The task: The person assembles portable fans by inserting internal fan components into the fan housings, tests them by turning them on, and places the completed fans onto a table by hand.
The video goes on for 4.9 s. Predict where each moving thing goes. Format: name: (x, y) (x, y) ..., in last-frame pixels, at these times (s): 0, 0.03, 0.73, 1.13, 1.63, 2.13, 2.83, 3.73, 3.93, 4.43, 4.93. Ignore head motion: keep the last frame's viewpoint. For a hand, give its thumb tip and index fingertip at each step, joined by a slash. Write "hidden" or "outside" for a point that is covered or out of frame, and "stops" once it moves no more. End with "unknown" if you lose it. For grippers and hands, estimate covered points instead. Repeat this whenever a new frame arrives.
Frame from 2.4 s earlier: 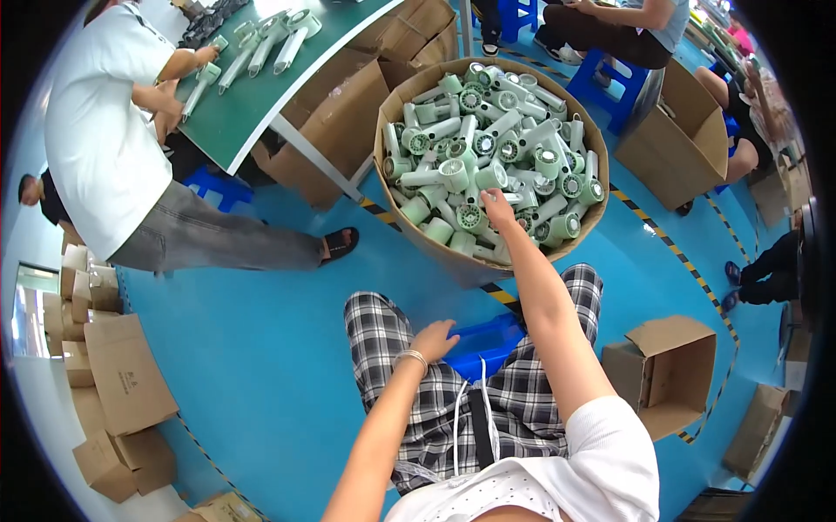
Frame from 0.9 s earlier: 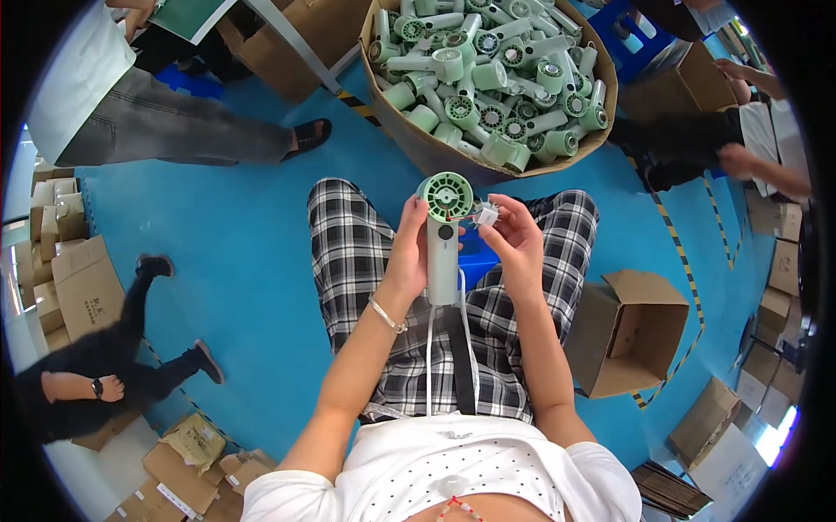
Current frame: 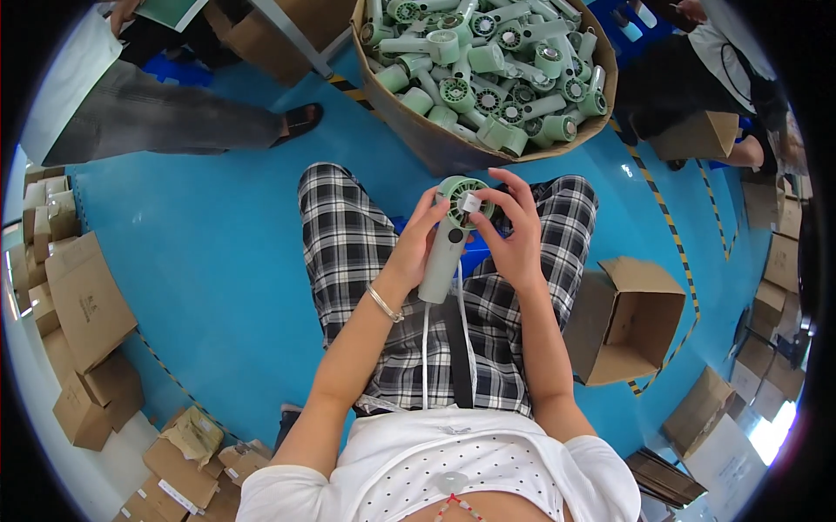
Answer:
mint green handheld fan with square plate: (452, 235) (452, 234) (463, 249) (476, 234) (460, 221) (504, 228) (540, 223) stops
left hand: (445, 202)/(457, 192) (446, 202)/(458, 192) (472, 198)/(482, 201) (491, 189)/(499, 197) (464, 188)/(465, 183) (509, 208)/(499, 180) (550, 200)/(546, 190) (553, 172)/(566, 177) stops
right hand: (479, 217)/(483, 196) (479, 219)/(483, 197) (494, 234)/(503, 225) (506, 220)/(517, 213) (476, 229)/(499, 202) (501, 237)/(490, 228) (537, 232)/(533, 219) (540, 243)/(534, 229) (538, 241)/(532, 232) (538, 240)/(534, 231) (536, 237)/(531, 225)

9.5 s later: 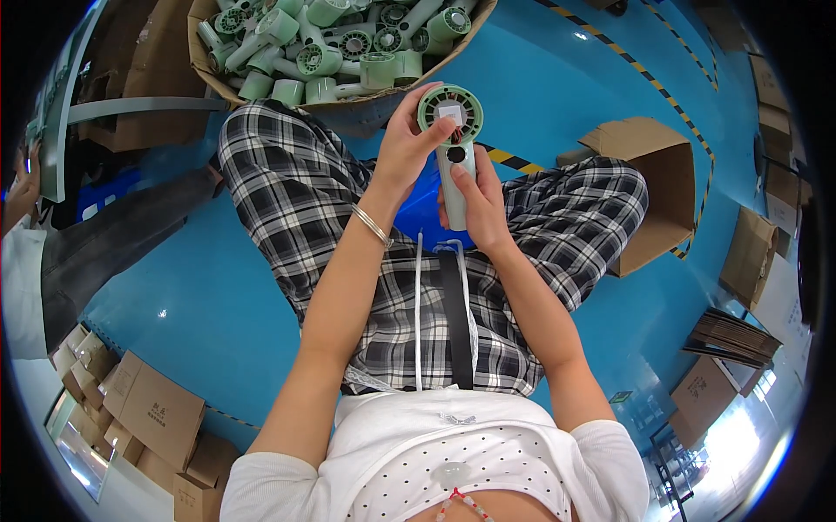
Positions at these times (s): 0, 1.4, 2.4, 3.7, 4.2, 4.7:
mint green handheld fan with square plate: (455, 154) (454, 154) hidden (448, 160) (493, 146) (495, 131)

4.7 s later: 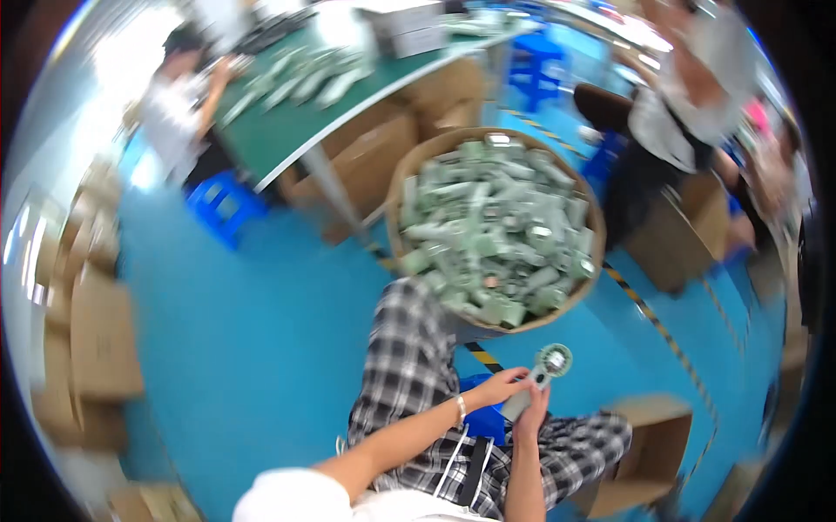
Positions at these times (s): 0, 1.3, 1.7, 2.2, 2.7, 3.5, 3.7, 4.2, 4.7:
mint green handheld fan with square plate: (538, 380) (529, 375) (519, 380) (525, 373) (535, 368) (268, 148) (263, 145) (254, 136) (262, 146)
left hand: (530, 383)/(532, 376) (526, 373)/(527, 374) (517, 379)/(518, 380) (517, 377)/(519, 370) (525, 388)/(522, 374) (269, 141)/(272, 149) (263, 146)/(261, 153) (273, 134)/(242, 132) (416, 256)/(417, 237)
right hand: (534, 385)/(537, 373) (529, 379)/(533, 369) (518, 386)/(521, 376) (519, 381)/(526, 370) (540, 379)/(532, 369) (524, 383)/(515, 382) (521, 383)/(513, 382) (517, 388)/(510, 387) (501, 399)/(500, 398)

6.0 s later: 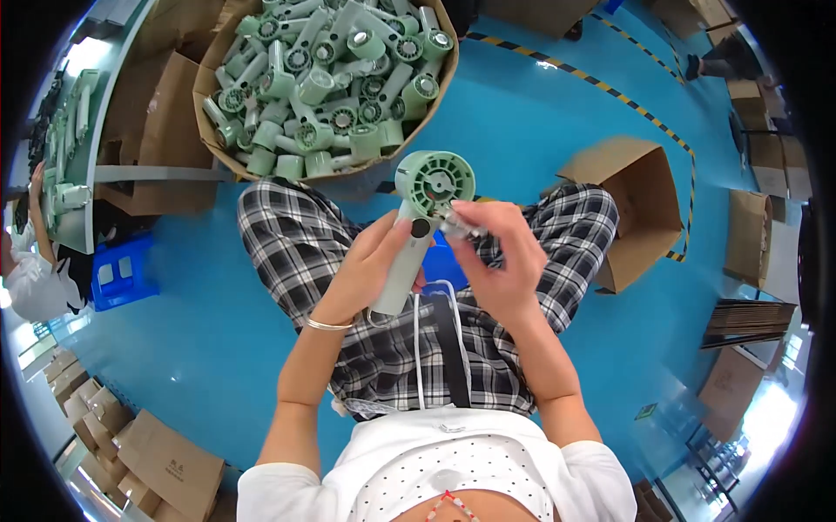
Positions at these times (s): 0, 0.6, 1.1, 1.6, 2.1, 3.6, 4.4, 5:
mint green handheld fan with round plate: (418, 228) (430, 258) (434, 257) (441, 259) (439, 260) (434, 257) (433, 235) (441, 195)
left hand: (405, 216)/(426, 228) (424, 253)/(435, 263) (434, 254)/(443, 264) (439, 260)/(449, 263) (434, 259)/(447, 265) (426, 253)/(440, 261) (434, 227)/(446, 231) (446, 200)/(448, 181)
right hand: (454, 233)/(464, 211) (468, 229)/(476, 195) (477, 230)/(477, 206) (484, 232)/(481, 209) (472, 236)/(467, 203) (464, 235)/(465, 199) (449, 205)/(451, 167) (455, 191)/(441, 181)

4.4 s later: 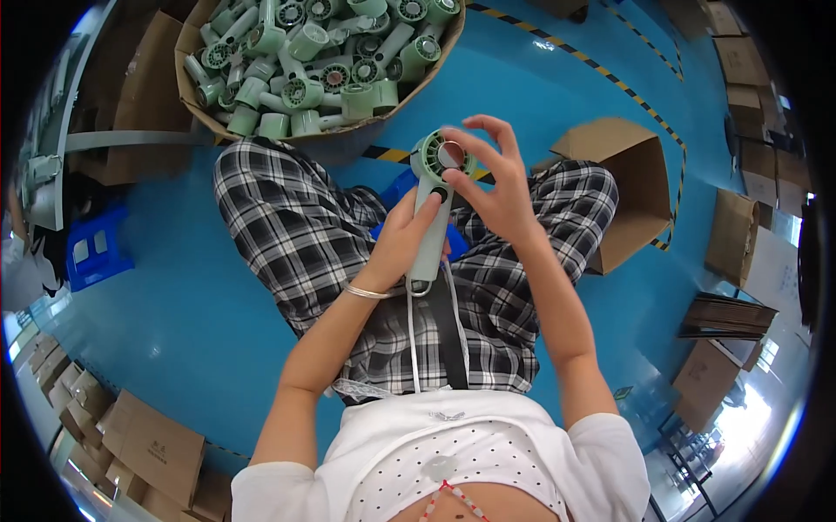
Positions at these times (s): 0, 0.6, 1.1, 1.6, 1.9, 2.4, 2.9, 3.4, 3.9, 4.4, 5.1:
mint green handheld fan with round plate: (435, 202) (440, 161) (438, 157) (440, 156) (439, 155) (440, 155) (438, 154) (440, 155) (439, 155) (440, 158) (408, 162)
left hand: (436, 194)/(446, 199) (446, 166)/(448, 147) (441, 165)/(446, 144) (443, 164)/(447, 141) (442, 162)/(445, 141) (439, 165)/(444, 140) (428, 157)/(445, 141) (441, 172)/(447, 143) (442, 170)/(448, 144) unknown
right hand: (456, 171)/(462, 130) (456, 157)/(441, 146) (448, 161)/(442, 146) (448, 161)/(442, 147) (449, 160)/(442, 147) (445, 160)/(441, 143) (437, 164)/(437, 140) (437, 165)/(439, 148) (438, 165)/(440, 147) (437, 168)/(440, 149) (406, 165)/(424, 145)

